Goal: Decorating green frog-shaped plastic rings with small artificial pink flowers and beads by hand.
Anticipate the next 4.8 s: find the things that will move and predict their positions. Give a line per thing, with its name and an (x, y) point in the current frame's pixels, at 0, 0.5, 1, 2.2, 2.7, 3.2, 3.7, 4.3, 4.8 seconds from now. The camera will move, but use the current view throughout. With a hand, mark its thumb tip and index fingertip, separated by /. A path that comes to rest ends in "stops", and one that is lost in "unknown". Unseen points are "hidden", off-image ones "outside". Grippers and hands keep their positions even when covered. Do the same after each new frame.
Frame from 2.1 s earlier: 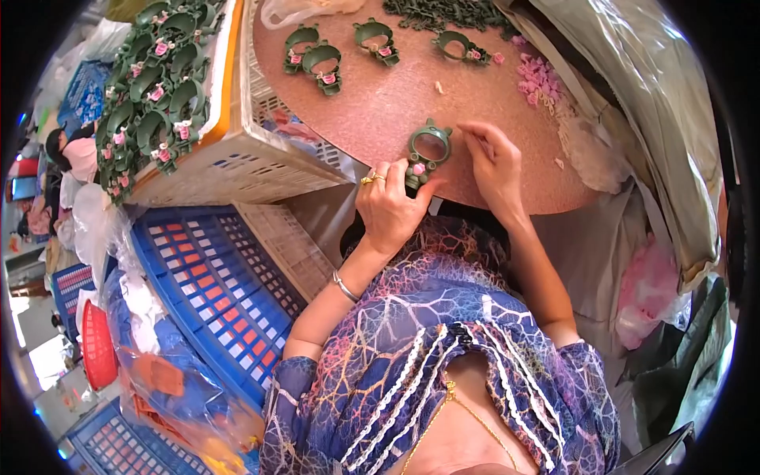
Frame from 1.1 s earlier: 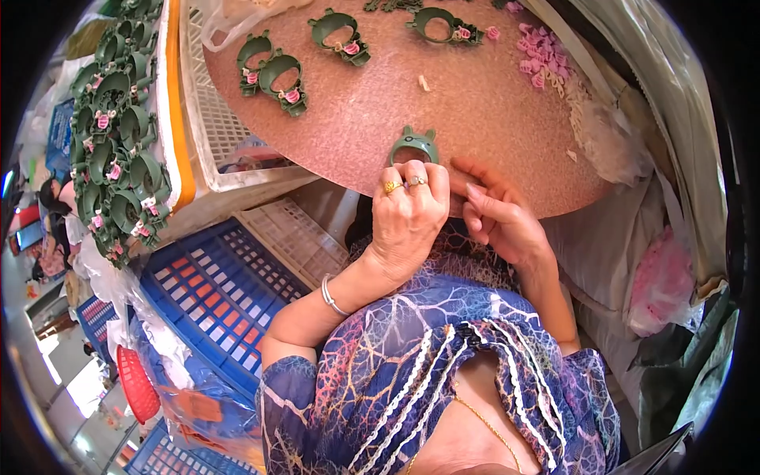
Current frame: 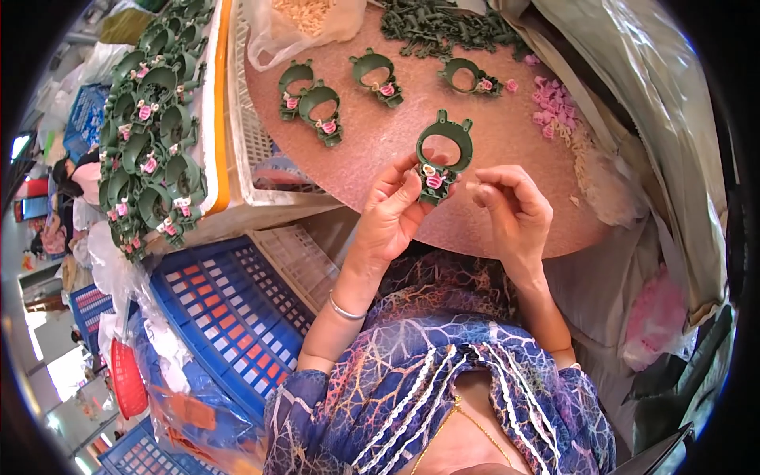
green frog-shaped ring with pink flower: (441, 157) (487, 72) (474, 69) (482, 84) (474, 82) (482, 89) (469, 85) (480, 90) (480, 91)
small cream plastic piece: (471, 186) (508, 94) (487, 85) (489, 94) (484, 96) stops
left hand: (412, 174)/(426, 149) (460, 87)/(468, 65) (453, 91)/(456, 66) (458, 110)/(457, 77) (458, 107)/(458, 75) (464, 115)/(466, 80) (450, 107)/(448, 79) (461, 114)/(465, 82) (459, 113)/(464, 82)
right hand: (476, 188)/(478, 178) (514, 108)/(517, 98) (494, 91)/(498, 78) (495, 103)/(511, 83) (487, 110)/(510, 88) (489, 111)/(494, 99) (498, 108)/(504, 99) (489, 110)/(494, 102) (489, 112)/(493, 92)

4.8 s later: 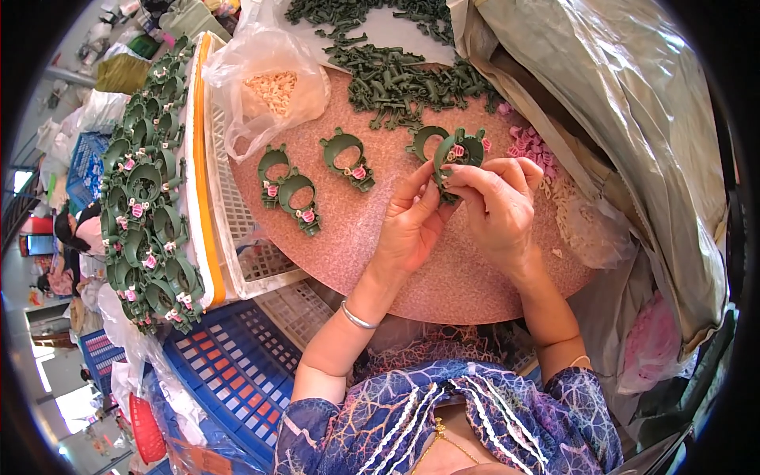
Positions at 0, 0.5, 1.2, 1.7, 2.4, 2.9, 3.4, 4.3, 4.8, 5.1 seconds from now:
green frog-shaped ring with pink flower: (446, 166) (440, 169) (460, 167) (465, 156) (390, 272) (383, 304) (387, 291) (411, 263) stops
left hand: (429, 190)/(432, 156) (426, 189)/(432, 158) (431, 185)/(439, 156) (471, 211)/(463, 183) (362, 290)/(374, 283) (363, 313)/(372, 304) (369, 303)/(378, 297) (417, 278)/(396, 261) (424, 280)/(402, 262) (423, 280)/(400, 262)
right hand: (457, 188)/(457, 170) (454, 192)/(448, 161) (452, 180)/(486, 114) (479, 143)/(474, 144) (456, 169)/(446, 155) (392, 298)/(373, 291) (402, 284)/(390, 281) (504, 137)/(501, 126) (462, 106)/(467, 97) (488, 157)/(488, 139)

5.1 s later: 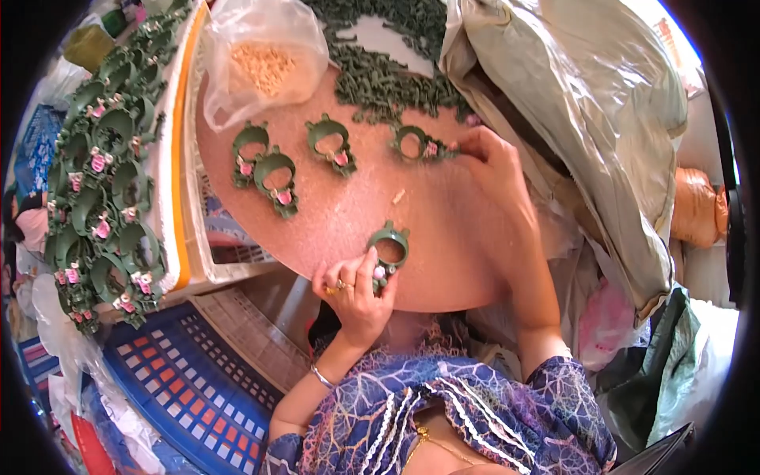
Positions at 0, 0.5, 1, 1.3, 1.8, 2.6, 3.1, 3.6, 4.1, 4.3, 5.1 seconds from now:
small green plastic limb: (452, 151) (441, 223) (433, 251) (426, 265) (416, 268) (405, 259) (399, 253) (403, 247) hidden hidden hidden
left hand: (391, 272)/(374, 251) (390, 271)/(374, 247) (393, 270)/(376, 246) (394, 271)/(377, 247) (396, 276)/(382, 249) (398, 276)/(384, 252) (388, 273)/(374, 248) (395, 260)/(371, 232) (397, 266)/(362, 238) (398, 266)/(365, 241) (399, 270)/(370, 242)
right hand: (459, 159)/(461, 144) (462, 220)/(450, 200) (434, 253)/(425, 247) (435, 268)/(425, 257) (417, 276)/(415, 264) (421, 259)/(405, 242) (409, 161)/(414, 146) (455, 109)/(452, 96) (401, 256)/(399, 246) (396, 253)/(395, 243) (392, 246)/(398, 242)

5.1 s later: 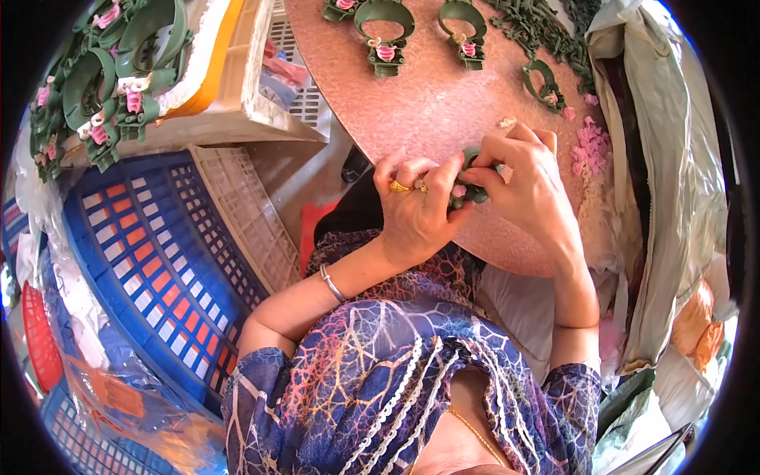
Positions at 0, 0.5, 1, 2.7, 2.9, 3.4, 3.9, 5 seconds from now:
green frog-shaped ring with pink flower: (385, 33) (385, 33) (385, 33) (369, 35) (395, 53) (432, 106) (453, 112) (466, 135)
small cream plastic piece: (506, 122) (506, 122) (506, 122) (506, 122) (506, 122) (498, 123) (469, 131) (466, 87)
left hand: (462, 197)/(458, 153) (456, 192)/(455, 149) (452, 190)/(451, 152) (384, 82)/(365, 48) (398, 91)/(381, 60) (440, 152)/(423, 108) (441, 152)/(433, 123) (445, 170)/(444, 142)
right hand: (476, 169)/(484, 169) (482, 119)/(489, 95) (485, 101)/(497, 66) (568, 118)/(563, 106) (562, 115)/(563, 104) (505, 130)/(500, 113) (481, 137)/(484, 130) (582, 168)/(587, 151)

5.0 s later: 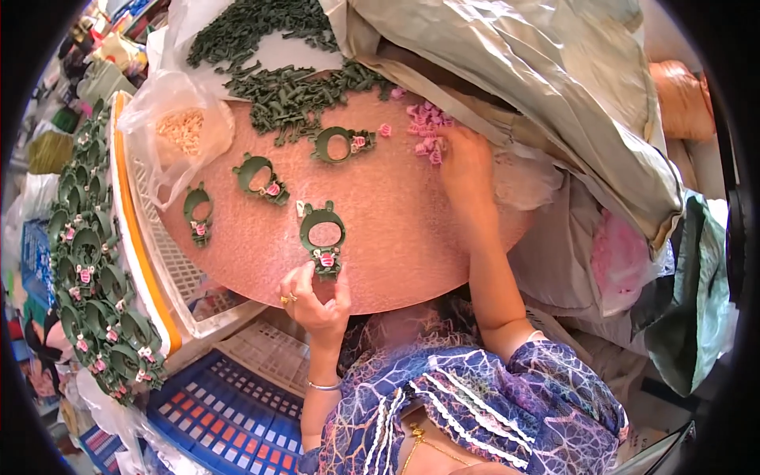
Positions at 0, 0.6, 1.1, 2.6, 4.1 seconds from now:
green frog-shaped ring with pink flower: (323, 240) (330, 236) (337, 236) (339, 235) (349, 240)
small cream plastic piece: hidden (420, 189) (415, 188) (368, 247) (367, 250)
left hand: (340, 268)/(309, 262) (345, 264)/(313, 249) (349, 263)/(323, 250) (354, 265)/(331, 255) (363, 270)/(329, 264)
right hand: (444, 148)/(433, 132) (431, 194)/(426, 180) (425, 188)/(425, 183) (372, 245)/(369, 239) (368, 230)/(362, 189)

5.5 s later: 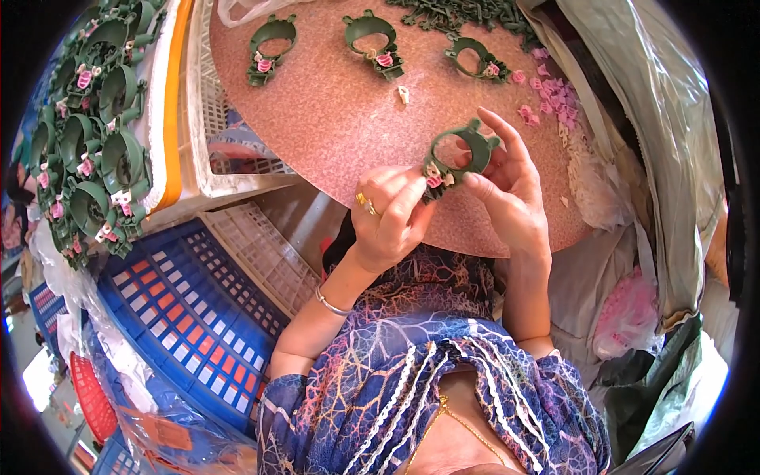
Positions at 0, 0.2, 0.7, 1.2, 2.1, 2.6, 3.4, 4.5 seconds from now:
green frog-shaped ring with pink flower: (454, 159) (443, 147) (423, 143) (405, 135) (386, 129) (402, 135) (440, 136) (441, 138)
small cream plastic piece: (449, 179) (438, 173) hidden hidden (446, 176) (456, 136) (432, 156) (427, 147)
left hand: (433, 194)/(427, 177) (432, 194)/(429, 160) (375, 159)/(395, 139) (384, 178)/(403, 152) (390, 168)/(360, 142) (399, 173)/(380, 145) (416, 175)/(413, 154) (424, 179)/(406, 154)
right hand: (464, 177)/(479, 114) (478, 168)/(478, 118) (467, 171)/(466, 138) (466, 163)/(467, 146) (453, 162)/(455, 151) (486, 161)/(481, 148) (450, 165)/(452, 160) (438, 162)/(438, 130)

